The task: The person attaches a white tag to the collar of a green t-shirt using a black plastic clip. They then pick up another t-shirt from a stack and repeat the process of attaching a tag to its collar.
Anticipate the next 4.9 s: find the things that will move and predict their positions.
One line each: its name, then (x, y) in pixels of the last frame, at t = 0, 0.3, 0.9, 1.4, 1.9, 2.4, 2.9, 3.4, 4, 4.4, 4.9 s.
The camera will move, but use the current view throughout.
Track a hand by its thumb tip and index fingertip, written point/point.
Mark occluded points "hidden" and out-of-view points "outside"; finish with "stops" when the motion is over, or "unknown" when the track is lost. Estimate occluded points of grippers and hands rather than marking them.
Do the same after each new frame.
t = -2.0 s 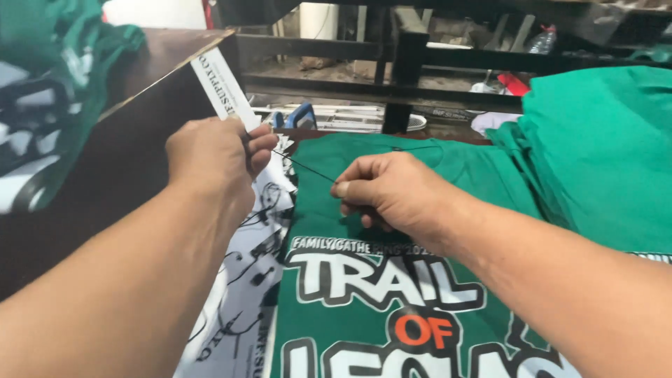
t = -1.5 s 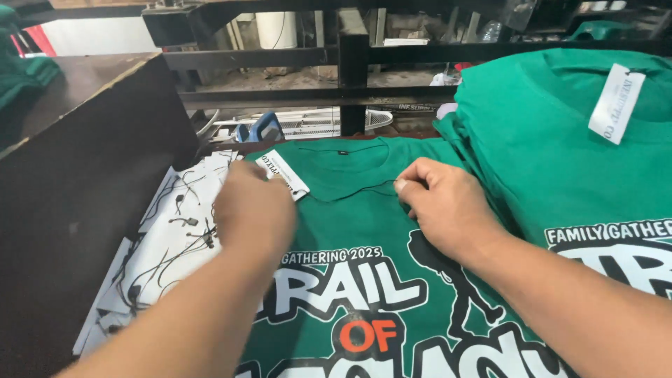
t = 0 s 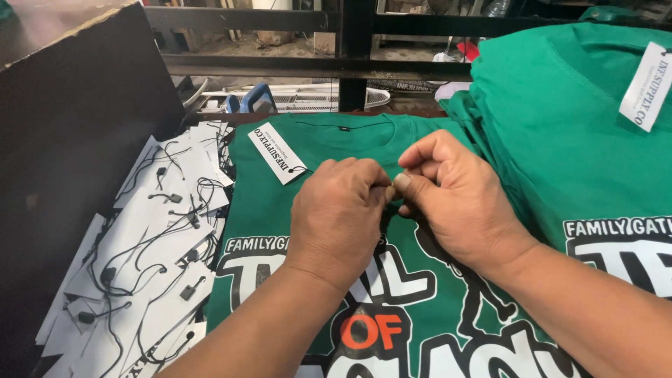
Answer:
white hang tag with black string: (277, 152) (274, 153) (258, 134) stops
left hand: (384, 187)/(376, 200) (380, 182)/(377, 189) (325, 126)/(321, 132) (330, 137)/(320, 140) (329, 124)/(327, 129) (325, 126)/(322, 133) (321, 124)/(325, 127) (324, 124)/(331, 131) stops
right hand: (398, 177)/(404, 169) (388, 166)/(394, 159) (375, 145)/(366, 139) (342, 128)/(345, 132) (342, 114)/(349, 121) (359, 135)/(357, 130) (349, 130)/(351, 135) (349, 117)/(350, 120) (359, 134)/(360, 138) (357, 133)/(359, 139) (362, 133)/(364, 142)

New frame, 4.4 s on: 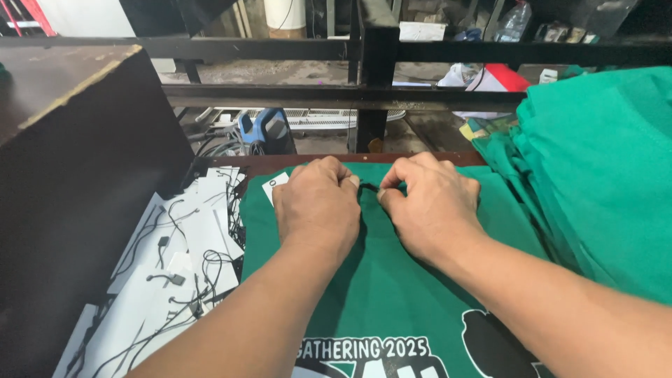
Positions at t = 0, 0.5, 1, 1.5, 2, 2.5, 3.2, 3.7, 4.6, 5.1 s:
left hand: (349, 181)/(351, 189) (349, 182)/(353, 191) (345, 183)/(353, 191) (344, 183)/(354, 191) (345, 182)/(353, 190) (345, 181)/(352, 189) (343, 181)/(352, 189) (341, 177)/(349, 179) (337, 177)/(348, 176) (334, 177)/(348, 179)
right hand: (388, 193)/(389, 198) (392, 192)/(393, 201) (385, 195)/(381, 189) (378, 184)/(382, 195) (391, 192)/(382, 190) (387, 189)/(386, 196) (387, 183)/(390, 192) stops

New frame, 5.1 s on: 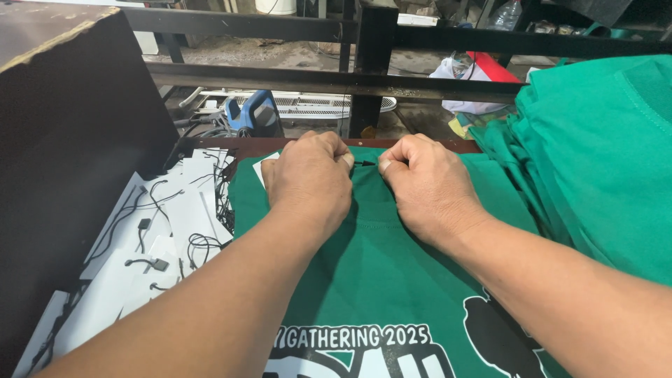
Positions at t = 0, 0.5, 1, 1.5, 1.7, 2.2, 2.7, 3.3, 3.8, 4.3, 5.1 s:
left hand: (330, 158)/(344, 161) (332, 159)/(345, 164) (338, 159)/(348, 168) (339, 161)/(348, 168) (338, 161)/(349, 168) (338, 159)/(350, 165) (339, 160)/(353, 164) (334, 161)/(350, 171) (343, 160)/(353, 172) (338, 158)/(352, 163) (335, 153)/(349, 156)
right hand: (384, 165)/(387, 175) (384, 166)/(386, 175) (384, 166)/(387, 175) (384, 165)/(387, 176) (384, 165)/(386, 175) (385, 165)/(387, 176) (384, 165)/(386, 176) (373, 159)/(371, 168) (376, 141)/(375, 152) (382, 159)/(374, 168) (377, 158)/(374, 165)

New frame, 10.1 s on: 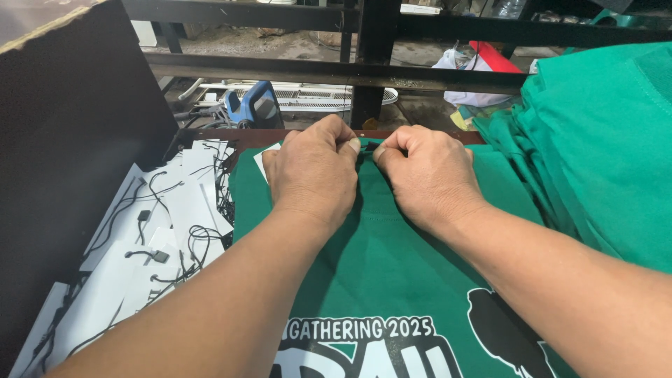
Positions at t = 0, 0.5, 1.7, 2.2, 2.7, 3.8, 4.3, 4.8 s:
left hand: (346, 142)/(354, 148) (344, 144)/(354, 151) (346, 143)/(351, 148) (346, 143)/(358, 149) (346, 142)/(361, 148) (342, 145)/(355, 150) (346, 143)/(359, 154) (358, 145)/(368, 147)

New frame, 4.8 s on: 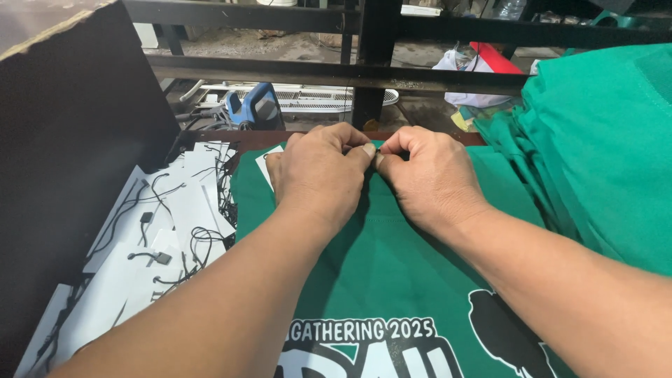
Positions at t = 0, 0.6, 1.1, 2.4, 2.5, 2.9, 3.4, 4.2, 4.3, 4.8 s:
left hand: (359, 148)/(369, 149) (347, 152)/(358, 154) (347, 153)/(358, 158) (357, 148)/(369, 157) (357, 149)/(369, 156) (357, 149)/(369, 158) (358, 149)/(370, 154) (360, 156)/(372, 158) (356, 148)/(370, 152) (347, 156)/(354, 146)
right hand: (381, 160)/(379, 163) (383, 161)/(381, 165) (384, 161)/(381, 165) (385, 148)/(385, 158) (383, 150)/(382, 157) (383, 147)/(383, 155) (390, 144)/(389, 152) (391, 148)/(384, 130) (388, 150)/(385, 149) (383, 157)/(381, 160)

